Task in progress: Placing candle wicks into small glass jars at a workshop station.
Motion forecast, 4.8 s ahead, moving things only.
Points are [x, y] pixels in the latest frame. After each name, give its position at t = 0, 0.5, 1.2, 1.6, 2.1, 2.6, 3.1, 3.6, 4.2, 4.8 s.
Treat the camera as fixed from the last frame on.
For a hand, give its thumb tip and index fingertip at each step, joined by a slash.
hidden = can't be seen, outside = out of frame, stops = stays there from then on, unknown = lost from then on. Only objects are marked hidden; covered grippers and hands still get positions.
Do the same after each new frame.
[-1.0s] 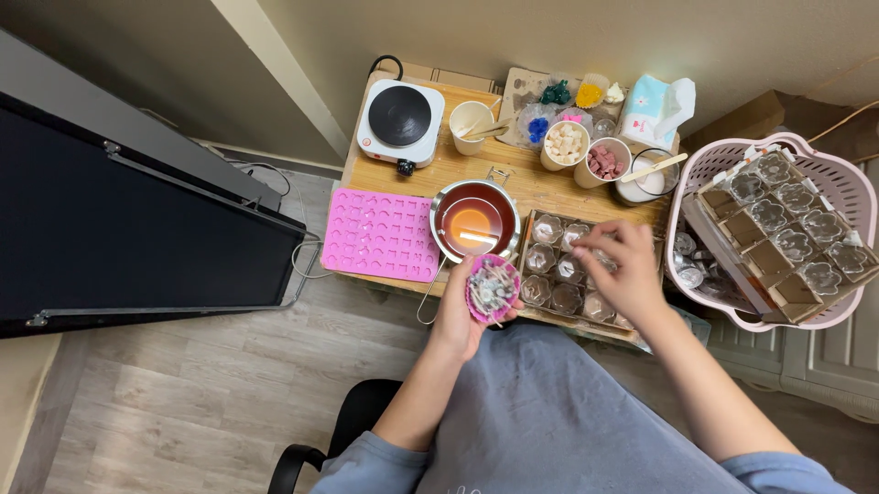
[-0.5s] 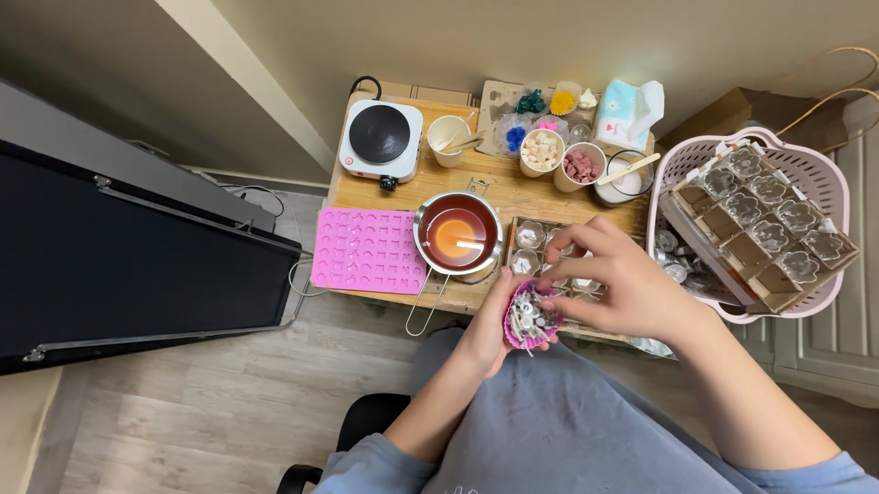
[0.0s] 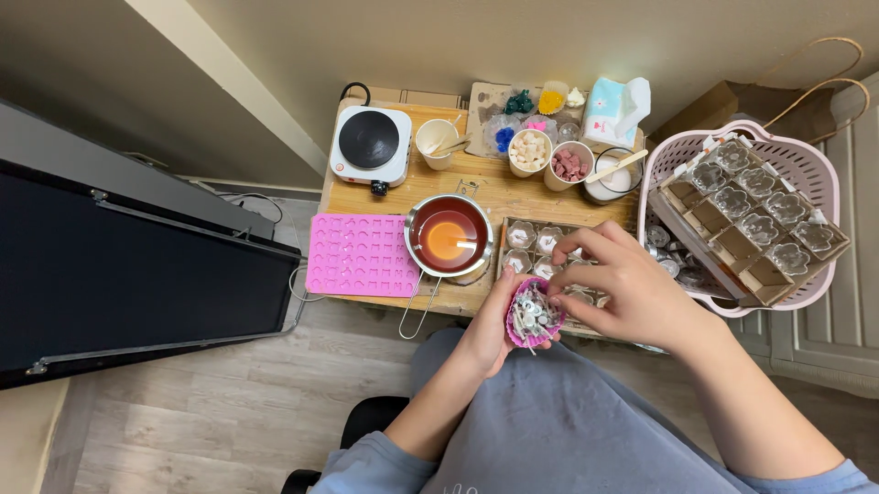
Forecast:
pink cup of candle wicks: [534, 313] [539, 310] [535, 302] [533, 299] [524, 293] [506, 294] [488, 292] [484, 293] stops
candle wick with metal tab: hidden [546, 287] [556, 283] [558, 287] [559, 294] [581, 293] hidden hidden hidden hidden
left hand: [503, 268]/[550, 289] [510, 267]/[552, 287] [550, 299]/[548, 279] [555, 304]/[546, 279] [545, 295]/[533, 273] [524, 290]/[515, 271] [489, 275]/[495, 269] [475, 273]/[488, 269] [474, 268]/[486, 266] [476, 265]/[487, 263]
right hand: [562, 306]/[558, 292] [563, 302]/[555, 288] [575, 284]/[575, 271] [578, 291]/[580, 277] [582, 305]/[577, 293] [593, 297]/[596, 287] [558, 306]/[563, 300] stops

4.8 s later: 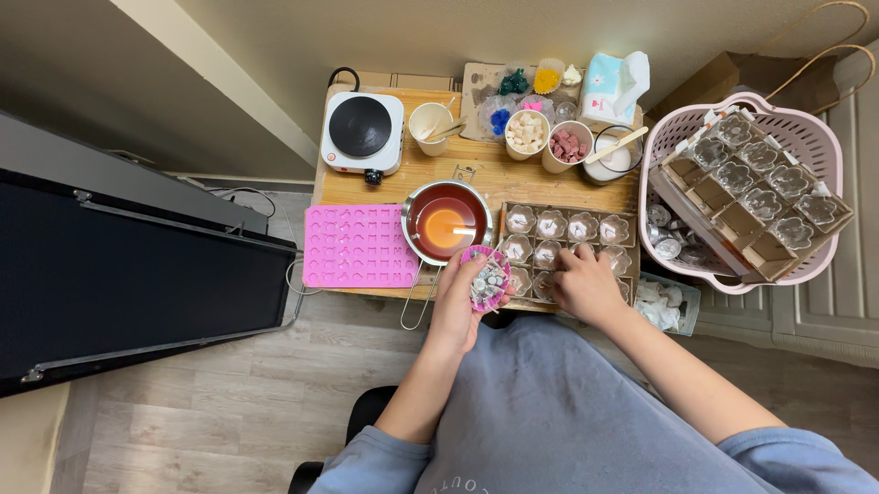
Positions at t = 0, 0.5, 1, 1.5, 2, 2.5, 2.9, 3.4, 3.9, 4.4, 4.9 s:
pink cup of candle wicks: [485, 279] [500, 278] [544, 285] [567, 289] [572, 292] [581, 297] [583, 299] [590, 303] [598, 304] [597, 301] [607, 301]
left hand: [477, 257]/[488, 254] [467, 248]/[510, 255] [505, 254]/[547, 256] [529, 258]/[569, 255] [572, 284]/[573, 259] [578, 302]/[581, 265] [587, 295]/[583, 267] [596, 304]/[592, 275] [607, 305]/[603, 274] [604, 312]/[602, 271] [596, 292]/[601, 263]
right hand: [558, 293]/[562, 288] [565, 273]/[576, 261] [560, 313]/[566, 290] [601, 305]/[599, 284] [610, 313]/[607, 297] [625, 301]/[627, 284] [627, 302]/[619, 292] [632, 307]/[628, 295] [643, 308]/[643, 297] [639, 310]/[641, 298] [637, 296]/[644, 288]

